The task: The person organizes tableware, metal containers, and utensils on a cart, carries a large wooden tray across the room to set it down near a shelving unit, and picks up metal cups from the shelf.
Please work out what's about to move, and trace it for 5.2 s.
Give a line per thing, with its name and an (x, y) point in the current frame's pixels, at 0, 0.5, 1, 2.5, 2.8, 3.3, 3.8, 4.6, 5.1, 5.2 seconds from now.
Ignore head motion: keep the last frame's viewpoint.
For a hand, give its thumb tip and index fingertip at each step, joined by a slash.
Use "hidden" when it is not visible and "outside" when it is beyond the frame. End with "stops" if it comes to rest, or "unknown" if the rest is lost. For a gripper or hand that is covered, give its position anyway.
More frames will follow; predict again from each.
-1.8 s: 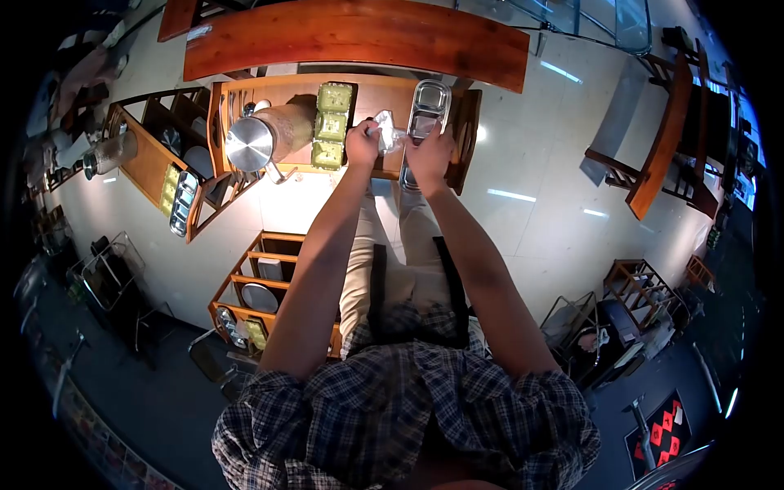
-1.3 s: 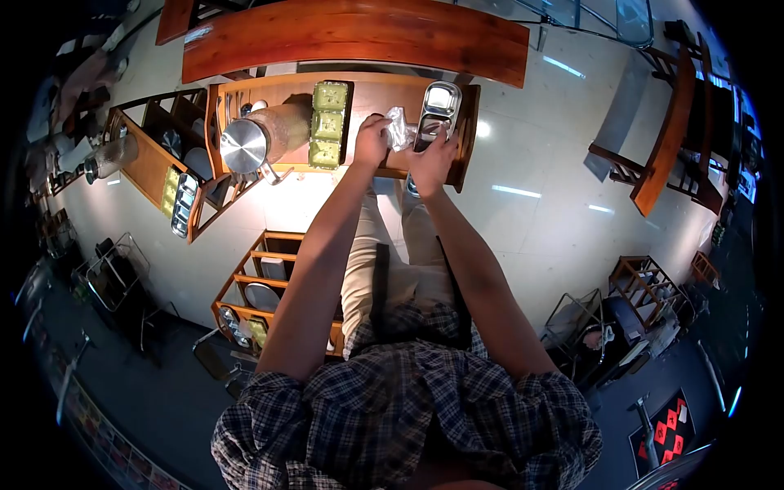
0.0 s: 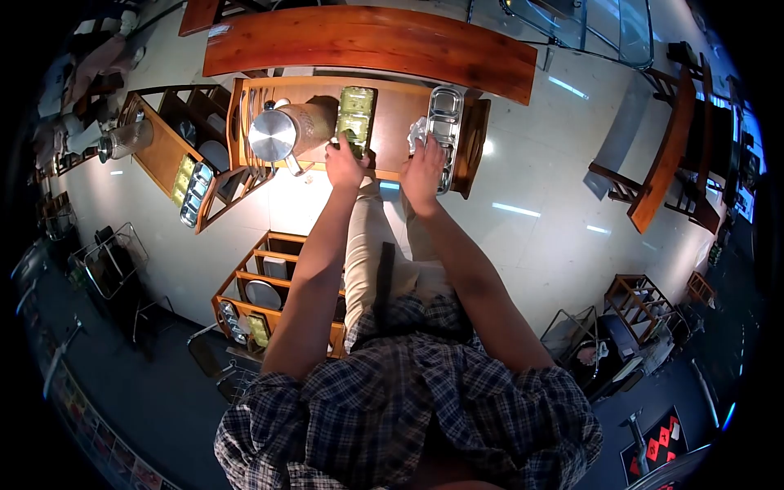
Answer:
green three-compartment dish: (354, 124) (385, 121) (400, 121) (411, 130) stops
wooden serving cart with tray top: (162, 153) (162, 153) (162, 153) (162, 153) (166, 155) (173, 149) (167, 153) (189, 146) stops
clear pitcher with steel lid: (124, 140) (124, 140) (124, 140) (124, 140) (124, 140) (124, 140) (122, 138) (140, 145) stops
left hand: (365, 158)/(340, 135) (394, 158)/(377, 135) (410, 157)/(391, 132) (187, 280)/(185, 274) (162, 262)/(160, 255) (142, 227)/(140, 218) (104, 181)/(87, 162) (119, 165)/(113, 145) stops
right hand: (412, 161)/(419, 141) (429, 164)/(442, 143) (427, 166)/(440, 146) (194, 230)/(189, 219) (202, 207)/(201, 195) (200, 197)/(206, 182) (163, 208)/(168, 197) (177, 180)/(188, 181) (183, 176)/(193, 174) (177, 176)/(187, 174)

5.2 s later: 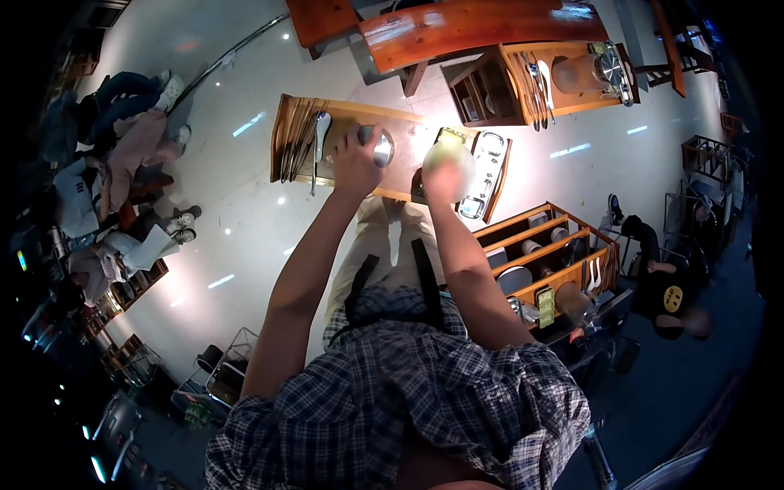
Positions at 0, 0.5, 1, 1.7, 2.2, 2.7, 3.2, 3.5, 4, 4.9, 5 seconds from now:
wooden serving cart with tray top: (394, 157) (394, 157) (394, 157) (394, 157) (394, 157) (394, 157) (394, 157) (389, 152) (383, 148) (372, 184) (367, 186)
clear pitcher with steel lid: (372, 147) (372, 146) (371, 148) (369, 147) (370, 147) (364, 148) (355, 148) stops
green three-compartment dish: (446, 160) (423, 165) stops
steel divided condiment tray: (481, 174) (483, 170) (480, 169) (457, 162) (470, 168) (468, 167) (483, 176) stops
left hand: (381, 162)/(380, 126) (383, 162)/(380, 127) (379, 164)/(375, 128) (380, 165)/(378, 127) (379, 165)/(377, 128) (372, 160)/(355, 124) (263, 172)/(269, 157) (269, 169)/(278, 152) (274, 139)/(279, 135) (265, 199)/(267, 198) (261, 208)/(265, 207)
right hand: (427, 172)/(447, 162) (467, 178)/(486, 173) (461, 180)/(469, 170) (440, 175)/(454, 164) (451, 183)/(477, 171) (451, 177)/(471, 173) (386, 207)/(391, 206) (311, 201)/(313, 197) (269, 181)/(271, 175) (268, 207)/(270, 207) (266, 218)/(268, 218)

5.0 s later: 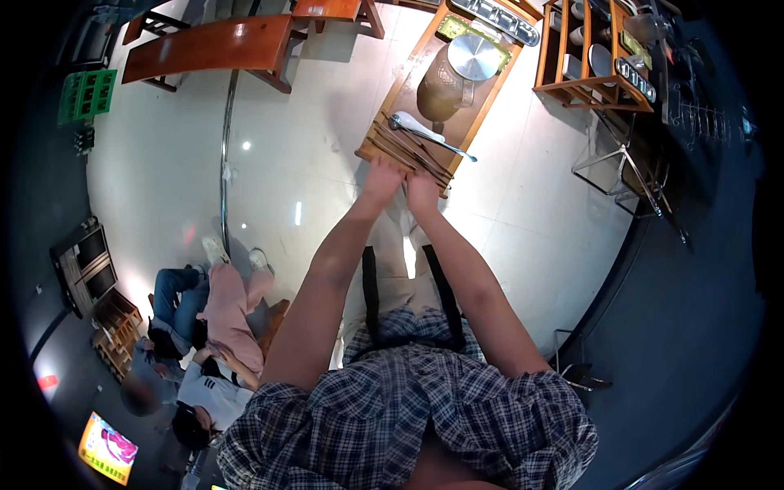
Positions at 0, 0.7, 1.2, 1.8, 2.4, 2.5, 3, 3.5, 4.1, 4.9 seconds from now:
wooden serving cart with tray top: (447, 92) (420, 139) (397, 162) (404, 156) (405, 171) (405, 178) (391, 227) (384, 256) (391, 269) (385, 287)
left hand: (396, 179)/(398, 176) (368, 234)/(368, 232) (338, 259)/(340, 255) (342, 245)/(344, 242) (353, 278)/(361, 278) (363, 287)/(371, 287) (413, 324)/(417, 320) (449, 326)/(452, 322) (466, 315)/(468, 308) (471, 310)/(469, 304)
right hand: (410, 183)/(411, 183) (383, 241)/(382, 240) (355, 265)/(355, 263) (462, 74)/(470, 55) (436, 51)/(441, 53) (424, 58)/(429, 58) (324, 135)/(328, 125) (272, 216)/(275, 203) (270, 269)/(266, 256) (258, 302)/(253, 299)

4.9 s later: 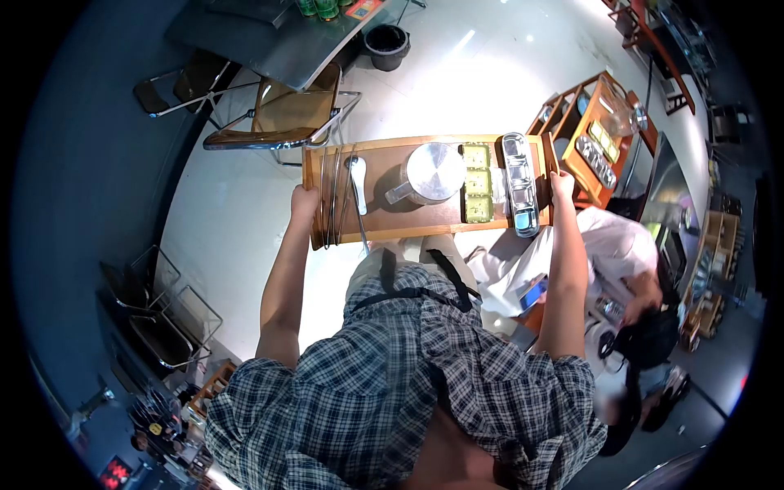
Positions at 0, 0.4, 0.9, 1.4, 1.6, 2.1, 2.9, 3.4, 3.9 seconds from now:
wooden serving cart with tray top: (426, 189) (413, 167) (395, 153) (401, 157) (407, 160) (404, 157) stops
clear pitcher with steel lid: (432, 173) (432, 173) (432, 173) (432, 173) (432, 173) (432, 173) (432, 173) (398, 174) (401, 174)
green three-compartment dish: (477, 183) (477, 183) (477, 183) (477, 183) (477, 183) (477, 183) (477, 183) (445, 166) (435, 163)
steel divided condiment tray: (521, 184) (521, 184) (521, 184) (521, 184) (521, 184) (521, 184) (467, 112) (467, 100) (467, 100)
left hand: (312, 188)/(314, 192) (295, 190)/(299, 193) (286, 206)/(291, 209) (312, 241)/(310, 236) (325, 248)/(323, 243) (333, 248)/(333, 242) (375, 225)/(343, 220) (434, 203)/(376, 196) (435, 203)/(376, 199)
right hand: (548, 166)/(549, 165) (538, 129)/(540, 127) (513, 88)/(514, 84) (494, 75)/(492, 71) (494, 74)/(492, 69) (484, 63)/(482, 60) (467, 118)/(475, 84) (446, 127)/(447, 104) (431, 143)/(429, 126)

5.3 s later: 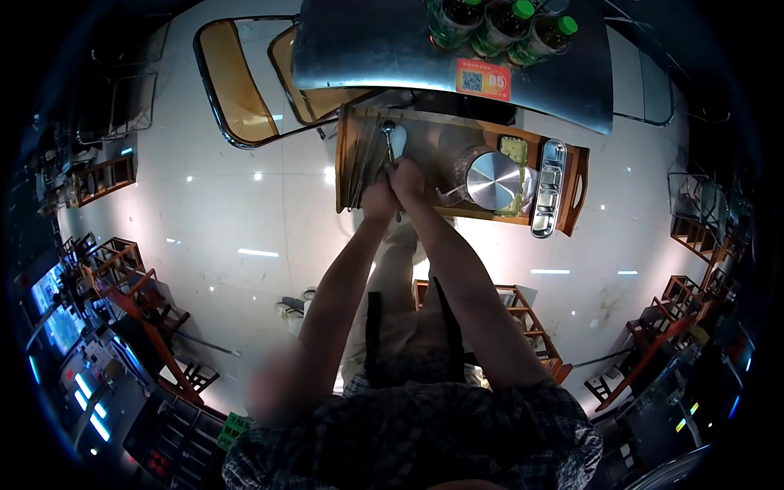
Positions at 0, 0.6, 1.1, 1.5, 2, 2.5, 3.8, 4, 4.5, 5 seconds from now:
long steel ladle: (392, 159) (408, 155) (421, 155) (421, 155) (426, 170) (429, 185) stops
left hand: (397, 182)/(386, 174) (378, 169)/(370, 154) (404, 180)/(410, 158) (406, 190)/(407, 159) (438, 209)/(437, 177) (468, 223)/(481, 187) (663, 289)/(666, 287) (675, 262)/(677, 261) (697, 214)/(699, 207) (686, 173)/(688, 157)
right hand: (387, 165)/(394, 166) (402, 167)/(406, 167) (413, 161)/(416, 168) (415, 168)/(421, 166) (414, 220)/(420, 211) (492, 215)/(526, 189) (650, 297)/(649, 293) (661, 285)/(661, 281) (692, 236)/(691, 232) (689, 157)/(690, 143)

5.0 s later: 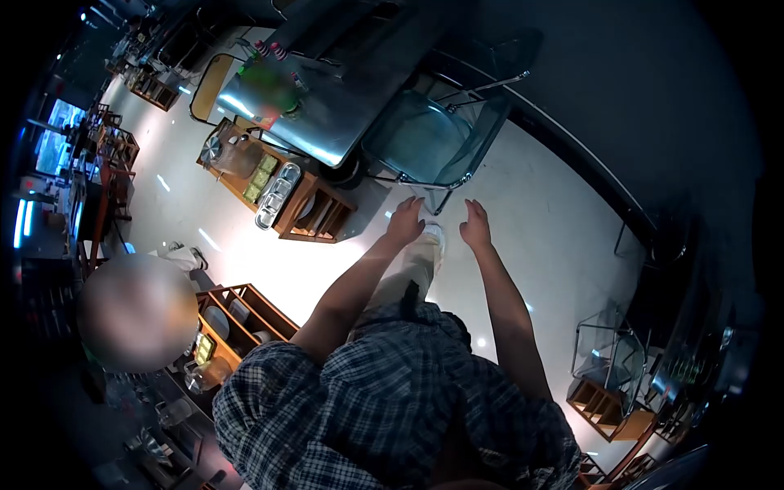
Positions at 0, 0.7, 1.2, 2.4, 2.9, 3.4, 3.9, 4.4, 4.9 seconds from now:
translucent blue folding chair: (431, 138) (444, 121) (444, 118) (431, 136) (431, 136) (431, 136) (431, 136) (431, 136) hidden
left hand: (422, 221)/(423, 198) (470, 191)/(457, 167) (464, 176)/(453, 159) (325, 263)/(325, 255) (235, 221)/(236, 219) (179, 236)/(179, 232) (152, 201)/(152, 194) (145, 139)/(147, 129) (152, 109)/(156, 102)
right hand: (465, 220)/(468, 199) (494, 140)/(486, 127) (493, 125)/(482, 123) (435, 190)/(436, 187) (287, 201)/(282, 198) (210, 198)/(215, 202) (178, 172)/(179, 167) (171, 125)/(181, 113) (186, 117)/(194, 110)

